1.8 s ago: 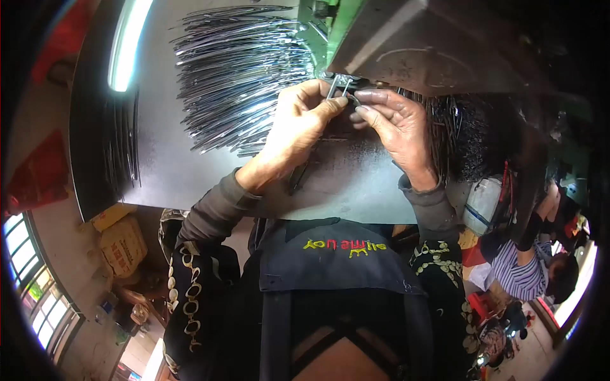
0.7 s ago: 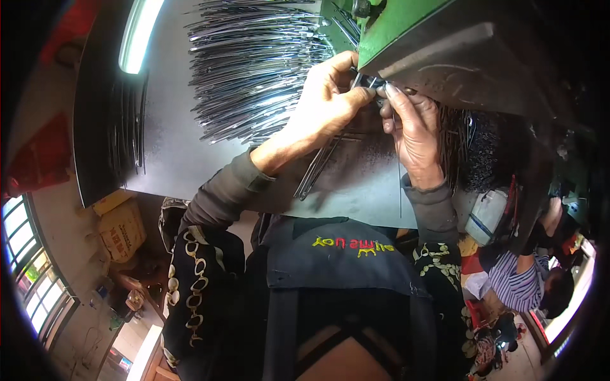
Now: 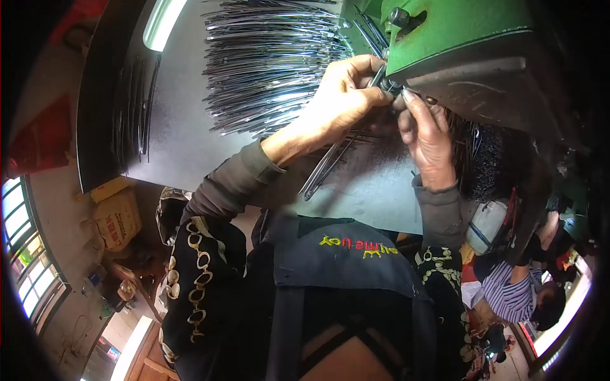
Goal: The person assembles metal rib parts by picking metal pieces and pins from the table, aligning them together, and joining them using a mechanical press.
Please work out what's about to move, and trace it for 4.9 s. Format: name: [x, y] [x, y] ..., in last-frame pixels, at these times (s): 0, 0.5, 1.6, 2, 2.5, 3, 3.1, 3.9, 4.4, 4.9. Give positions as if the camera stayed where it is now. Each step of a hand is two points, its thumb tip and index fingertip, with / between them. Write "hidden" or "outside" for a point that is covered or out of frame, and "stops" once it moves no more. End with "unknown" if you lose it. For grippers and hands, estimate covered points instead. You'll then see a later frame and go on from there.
folding metal rib assembly: [345, 141] [356, 136] [353, 143] [315, 139] [155, 105] stops
thin metal wire rod: [408, 129] [384, 158] [384, 147] [316, 162] hidden hidden hidden hidden hidden hidden
long metal rib: hidden hidden hidden hidden hidden [321, 151] [336, 143] [331, 110] [348, 111] [342, 114]
short hinged metal strut: hidden hidden hidden hidden [427, 184] [409, 159] [393, 152] [384, 121] [396, 123] [403, 120]
left hand: [390, 96]/[396, 86] [398, 95]/[391, 80] [393, 81]/[386, 82] [341, 67]/[356, 85] [176, 88]/[175, 84] [317, 159]/[332, 148] [326, 140]/[343, 132] [373, 95]/[366, 88] [382, 95]/[383, 84] [375, 101]/[378, 89]
right hand: [412, 91]/[401, 97] [388, 121]/[375, 148] [377, 170]/[359, 189] [383, 165]/[366, 180] [427, 187]/[429, 179] [401, 159]/[406, 152] [385, 149]/[386, 142] [378, 107]/[376, 102] [394, 101]/[390, 101] [401, 102]/[393, 96]

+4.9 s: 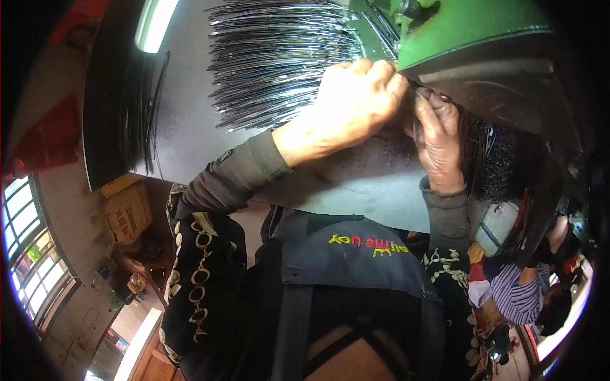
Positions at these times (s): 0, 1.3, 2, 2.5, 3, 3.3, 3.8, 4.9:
long metal rib: [353, 110] [314, 150] [334, 138] [325, 111] [322, 112] [337, 128] [397, 153] [407, 148]
short hinged metal strut: [416, 116] [402, 121] [410, 114] [412, 111] [415, 110] [413, 115] [411, 121] [422, 122]
left hand: [387, 96]/[389, 84] [376, 92]/[385, 88] [393, 85]/[402, 85] [390, 77]/[395, 81] [388, 79]/[386, 85] [395, 88]/[399, 90] [398, 84]/[398, 84] [403, 77]/[398, 82]
right hand: [414, 98]/[405, 91] [395, 127]/[397, 128] [407, 103]/[404, 107] [410, 100]/[403, 108] [414, 96]/[406, 109] [411, 112]/[404, 122] [399, 119]/[395, 125] [413, 113]/[405, 124]

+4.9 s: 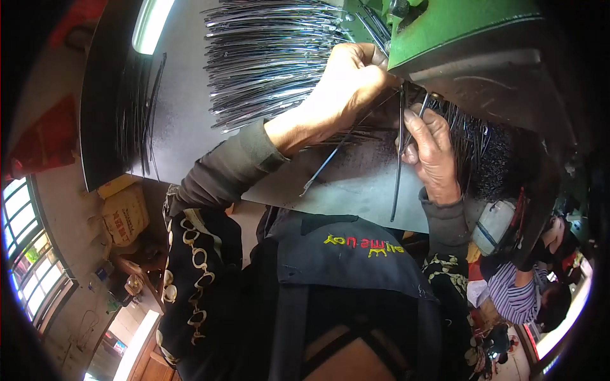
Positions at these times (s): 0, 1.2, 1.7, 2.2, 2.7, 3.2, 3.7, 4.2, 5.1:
long metal rib: [400, 148] [360, 106] [388, 71] [390, 73] [403, 87] [383, 166] [364, 140] [364, 138] [352, 152]
thin metal wire rod: hidden hidden hidden hidden hidden hidden hidden [422, 129] [416, 160]
left hand: [396, 77]/[391, 81] [319, 80]/[328, 88] [347, 56]/[359, 63] [353, 63]/[358, 73] [338, 46]/[350, 56] [370, 108]/[376, 109] [343, 66]/[352, 80] [353, 75]/[364, 84] [391, 100]/[394, 87]
right hand: [406, 113]/[399, 123] [436, 104]/[411, 97] [453, 97]/[438, 80] [456, 100]/[436, 87] [450, 131]/[427, 121] [507, 124]/[508, 117] [457, 119]/[454, 109] [422, 130]/[422, 116] [404, 98]/[395, 109]

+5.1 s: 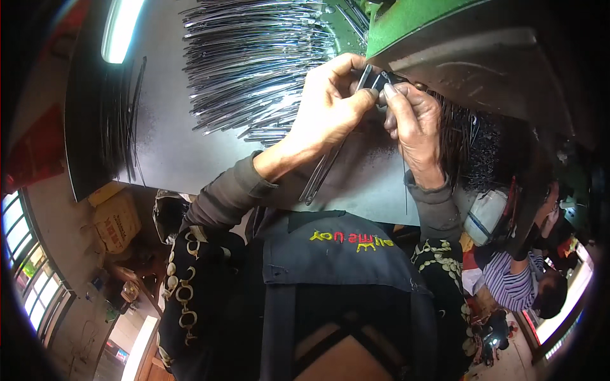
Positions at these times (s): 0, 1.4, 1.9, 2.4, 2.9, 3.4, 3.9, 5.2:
long metal rib: [335, 148] [339, 132] [332, 128] [353, 128] [355, 129] [348, 132] [324, 141] [138, 105]
thin metal wire rod: [402, 152] [369, 148] [397, 141] [384, 144] [381, 140] [379, 147] [340, 162] hidden
left hand: [373, 92]/[377, 78] [381, 84]/[380, 61] [377, 79]/[373, 55] [381, 75]/[369, 66] [382, 73]/[371, 67] [378, 74]/[367, 68] [366, 63]/[367, 62] [294, 141]/[301, 135]
right hand: [388, 89]/[379, 101] [375, 106]/[358, 135] [392, 95]/[378, 129] [384, 95]/[374, 126] [379, 95]/[373, 123] [377, 96]/[366, 124] [331, 156]/[337, 166] [390, 138]/[394, 132]

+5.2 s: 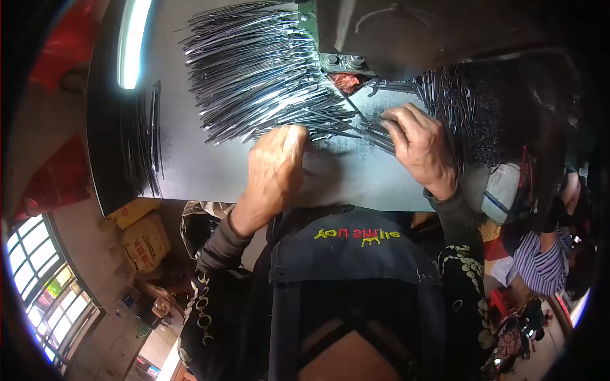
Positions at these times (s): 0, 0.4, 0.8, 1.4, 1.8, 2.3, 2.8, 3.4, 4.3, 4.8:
long metal rib: [310, 141] [310, 99] [313, 98] [316, 97] [317, 98] [319, 98] [324, 89] [315, 92] hidden hidden
short hinged metal strut: [383, 133] [361, 121] [361, 98] [368, 102] [368, 102] [373, 104] [377, 96] [370, 91] [332, 162] [331, 161]
large pile of metal ribs: [257, 76] [257, 76] [257, 76] [257, 76] [257, 76] [257, 76] [257, 76] [257, 76] [261, 85] [250, 94]
left hand: [295, 141]/[300, 134] [334, 81]/[336, 73] [343, 80]/[341, 73] [343, 81]/[343, 70] unknown
right hand: [386, 126]/[388, 118] [354, 115]/[358, 116] [354, 91]/[355, 91] [360, 86]/[361, 88] [361, 85]/[361, 85] [362, 83]/[362, 81] [369, 67]/[363, 66] [363, 64]/[355, 67] [339, 158]/[343, 157] [339, 157]/[344, 155]

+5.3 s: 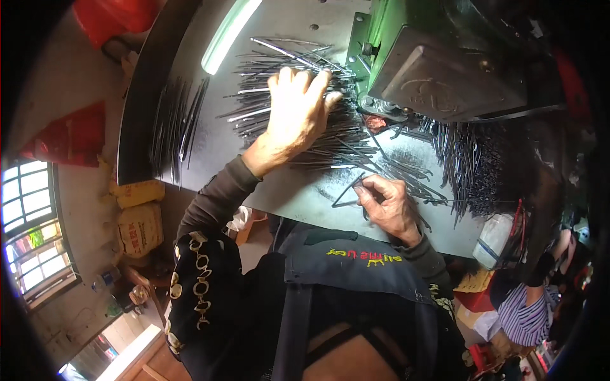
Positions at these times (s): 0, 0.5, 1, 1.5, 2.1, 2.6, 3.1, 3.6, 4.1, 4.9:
short hinged metal strut: [350, 190] [351, 189] [351, 188] [365, 189] [373, 198] [391, 140] [392, 133] [399, 133] [399, 128] [401, 136]
long metal rib: hidden hidden hidden [292, 146] [314, 183] [317, 168] [322, 163] [337, 151] [336, 148] [371, 161]
large pile of metal ribs: [300, 110] [305, 113] [289, 101] stops
left hand: [330, 91]/[328, 68] [319, 46]/[327, 37] [331, 15]/[339, 7] [322, 103]/[331, 103] [347, 126]/[353, 125] [369, 110]/[377, 116] [373, 111]/[381, 108] [382, 109]/[387, 105] [384, 106]/[388, 98] [386, 102]/[382, 107]
right hand: [358, 191]/[361, 188] [359, 190]/[363, 188] [358, 188]/[362, 186] [361, 186]/[365, 177] [382, 200]/[382, 196] [385, 139]/[386, 143] [386, 128]/[385, 132] [395, 123]/[394, 132] [393, 121]/[392, 130] [394, 127]/[391, 143]

